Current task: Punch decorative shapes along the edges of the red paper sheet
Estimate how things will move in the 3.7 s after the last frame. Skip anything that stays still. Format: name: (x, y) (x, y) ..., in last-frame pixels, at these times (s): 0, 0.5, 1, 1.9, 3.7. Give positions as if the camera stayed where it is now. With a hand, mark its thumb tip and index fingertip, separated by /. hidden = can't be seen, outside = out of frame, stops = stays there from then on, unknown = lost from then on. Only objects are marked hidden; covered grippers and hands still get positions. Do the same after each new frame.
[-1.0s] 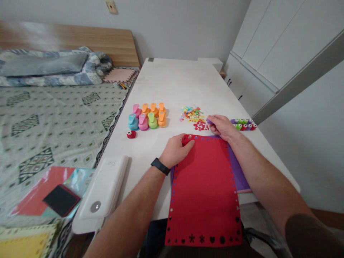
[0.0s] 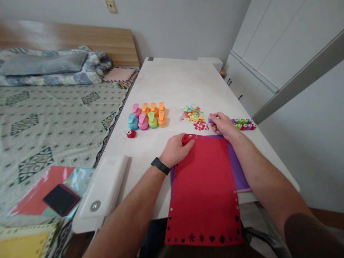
red paper sheet: (204, 186) (204, 186) (204, 187) (206, 187) (203, 196)
small purple craft punch: (211, 119) (213, 117) (212, 115) (215, 114) (137, 134)
left hand: (194, 140)/(189, 145) (194, 140)/(189, 145) (194, 140)/(189, 146) (194, 139)/(189, 144) (187, 144)/(190, 139)
right hand: (209, 115)/(211, 118) (210, 115)/(213, 115) (211, 113)/(213, 112) (216, 111)/(216, 112) (136, 137)/(141, 135)

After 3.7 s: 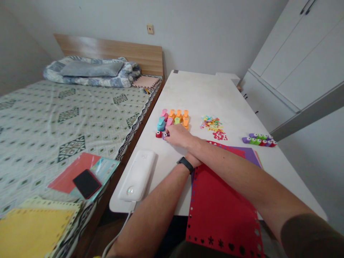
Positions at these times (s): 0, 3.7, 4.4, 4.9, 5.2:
red paper sheet: (221, 202) (224, 198) (223, 199) (224, 195) (225, 193)
left hand: (208, 149)/(211, 146) (202, 147)/(207, 143) (206, 150)/(210, 145) unknown
right hand: (165, 137)/(168, 136) (158, 134)/(161, 131) (166, 133)/(167, 132) (187, 125)/(188, 122) (228, 122)/(229, 120)

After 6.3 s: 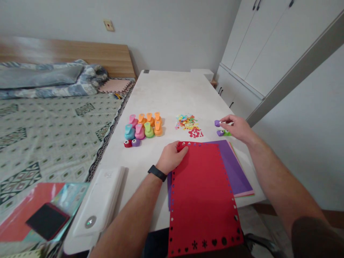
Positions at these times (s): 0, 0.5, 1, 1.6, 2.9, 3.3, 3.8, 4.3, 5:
small purple craft punch: (218, 123) (208, 135) (212, 138) stops
left hand: (188, 147)/(184, 152) (188, 147)/(184, 151) (188, 147)/(185, 150) (189, 146)/(186, 149) (189, 144)/(186, 147) (189, 144)/(186, 147) (189, 144)/(185, 147) (190, 144)/(186, 147) (187, 143)/(184, 138)
right hand: (220, 124)/(220, 123) (209, 137)/(210, 133) (212, 142)/(208, 135) (212, 141)/(209, 134) (212, 143)/(208, 137) (212, 143)/(208, 137) (211, 143)/(208, 138) stops

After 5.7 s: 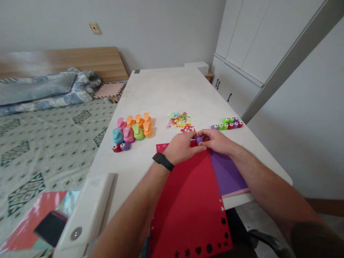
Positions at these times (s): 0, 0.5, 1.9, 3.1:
red paper sheet: (189, 195) (190, 194) (191, 197) (188, 203)
small purple craft punch: (199, 140) (199, 140) (199, 132) (190, 123)
left hand: (205, 148)/(199, 140) (205, 147)/(197, 143) (184, 149)/(183, 151) (183, 150)/(183, 151)
right hand: (199, 146)/(195, 140) (198, 146)/(194, 141) (200, 127)/(198, 134) (189, 119)/(193, 123)

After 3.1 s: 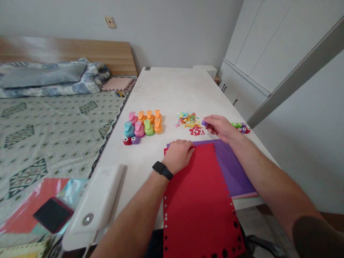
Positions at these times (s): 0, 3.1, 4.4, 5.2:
small purple craft punch: (205, 123) (143, 139) stops
small green craft punch: (234, 125) (234, 125) (213, 128) (209, 140)
right hand: (203, 119)/(206, 123) (169, 127)/(171, 122) (215, 128)/(216, 127) (210, 146)/(207, 137)

